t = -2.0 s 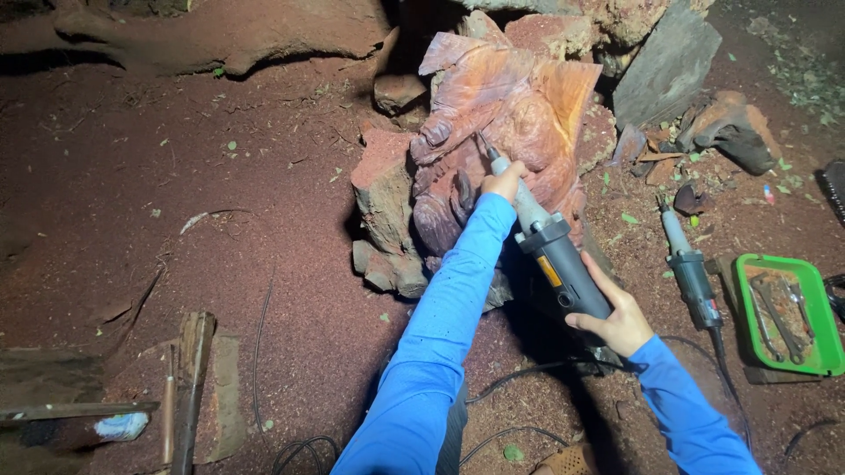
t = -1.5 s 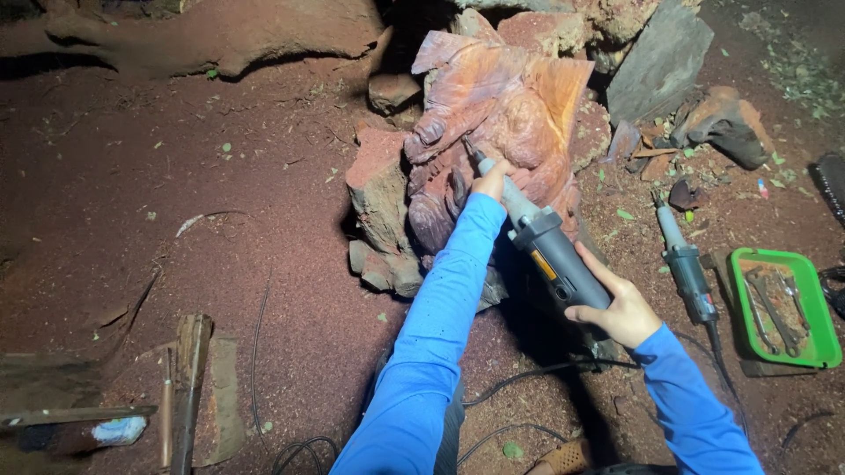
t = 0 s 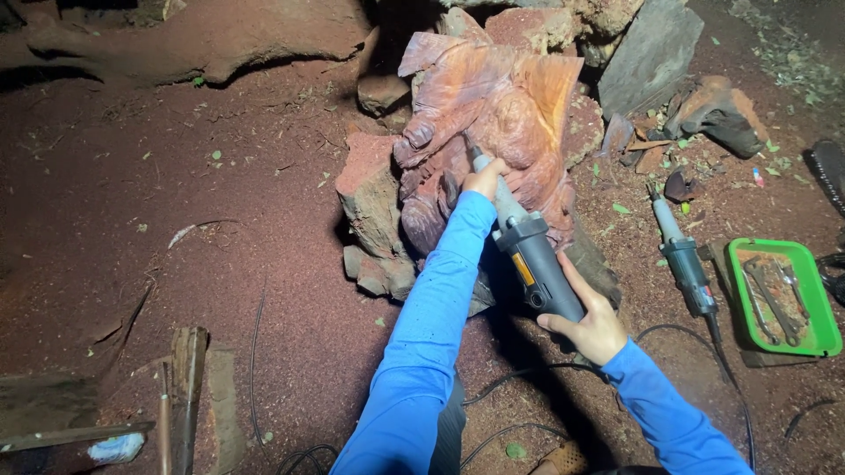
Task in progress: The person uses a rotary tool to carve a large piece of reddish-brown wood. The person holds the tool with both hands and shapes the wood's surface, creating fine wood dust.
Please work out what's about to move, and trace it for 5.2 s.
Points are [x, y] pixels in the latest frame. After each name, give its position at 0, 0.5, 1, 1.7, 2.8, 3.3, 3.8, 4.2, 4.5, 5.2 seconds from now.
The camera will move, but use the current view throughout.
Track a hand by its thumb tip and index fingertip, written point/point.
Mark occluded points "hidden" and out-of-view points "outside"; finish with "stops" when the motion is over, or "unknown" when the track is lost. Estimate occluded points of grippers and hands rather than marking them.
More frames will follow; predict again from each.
large gray rotary grinder with orange label: [524, 237] [522, 239] [524, 243] [525, 239] [528, 238] [531, 237] [527, 234] [528, 231] [531, 233] [478, 300]
left hand: [512, 171]/[493, 179] [526, 171]/[504, 178] [527, 172]/[503, 180] [519, 170]/[508, 176] [526, 172]/[500, 180] [530, 165]/[523, 168] [540, 163]/[524, 170] [535, 161]/[518, 164] [534, 164]/[525, 167] [470, 218]/[468, 216]
right hand: [531, 320]/[553, 253] [528, 322]/[553, 259] [533, 325]/[556, 256] [543, 324]/[560, 251] [537, 323]/[560, 258] [554, 333]/[576, 266] [552, 333]/[570, 267] [544, 331]/[566, 268] [547, 334]/[571, 268] [512, 393]/[493, 327]

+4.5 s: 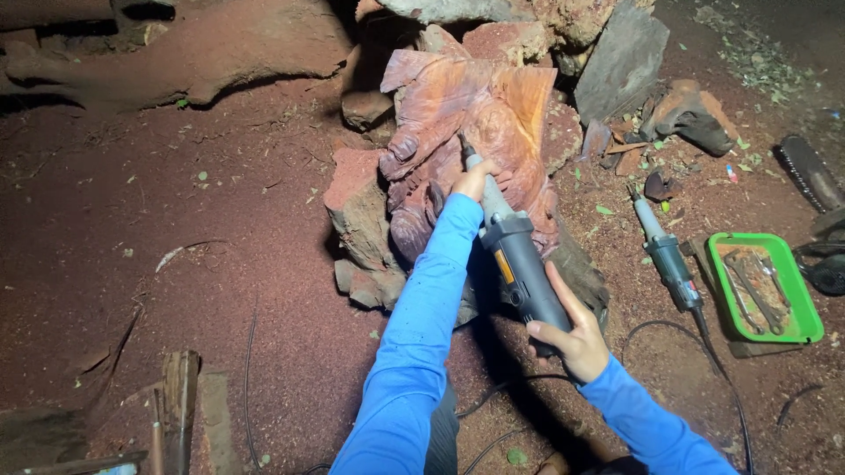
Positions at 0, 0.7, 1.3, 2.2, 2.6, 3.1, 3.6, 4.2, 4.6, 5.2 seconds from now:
large gray rotary grinder with orange label: [508, 236] [460, 304] [373, 265] [520, 285] [545, 272] stops
left hand: [508, 170]/[500, 174] [449, 224]/[448, 223] [361, 177]/[355, 168] [519, 216]/[518, 220] [541, 207]/[521, 209] [539, 207]/[516, 210] [534, 208]/[513, 210] [540, 205]/[520, 206] [540, 206]/[519, 208] [550, 206]/[527, 207]
right hand: [528, 333]/[547, 268] [498, 393]/[477, 330] [417, 365]/[397, 295] [531, 369]/[539, 320] [550, 351]/[562, 317] [549, 351]/[560, 316] [547, 350]/[557, 318] stops

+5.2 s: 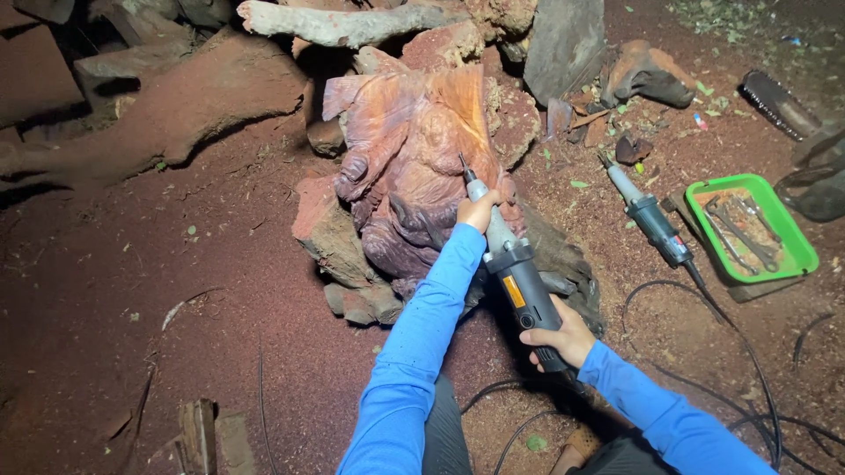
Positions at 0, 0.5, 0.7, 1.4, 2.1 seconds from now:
large gray rotary grinder with orange label: [511, 261] [515, 259] [511, 259] [495, 263] [482, 248]
left hand: [505, 199]/[487, 202] [502, 197]/[489, 201] [494, 199]/[477, 203] [488, 199]/[483, 202] [469, 185]/[471, 189]
right hand: [517, 338]/[524, 311] [526, 335]/[531, 305] [526, 334]/[532, 301] [505, 336]/[516, 296] [488, 318]/[500, 287]

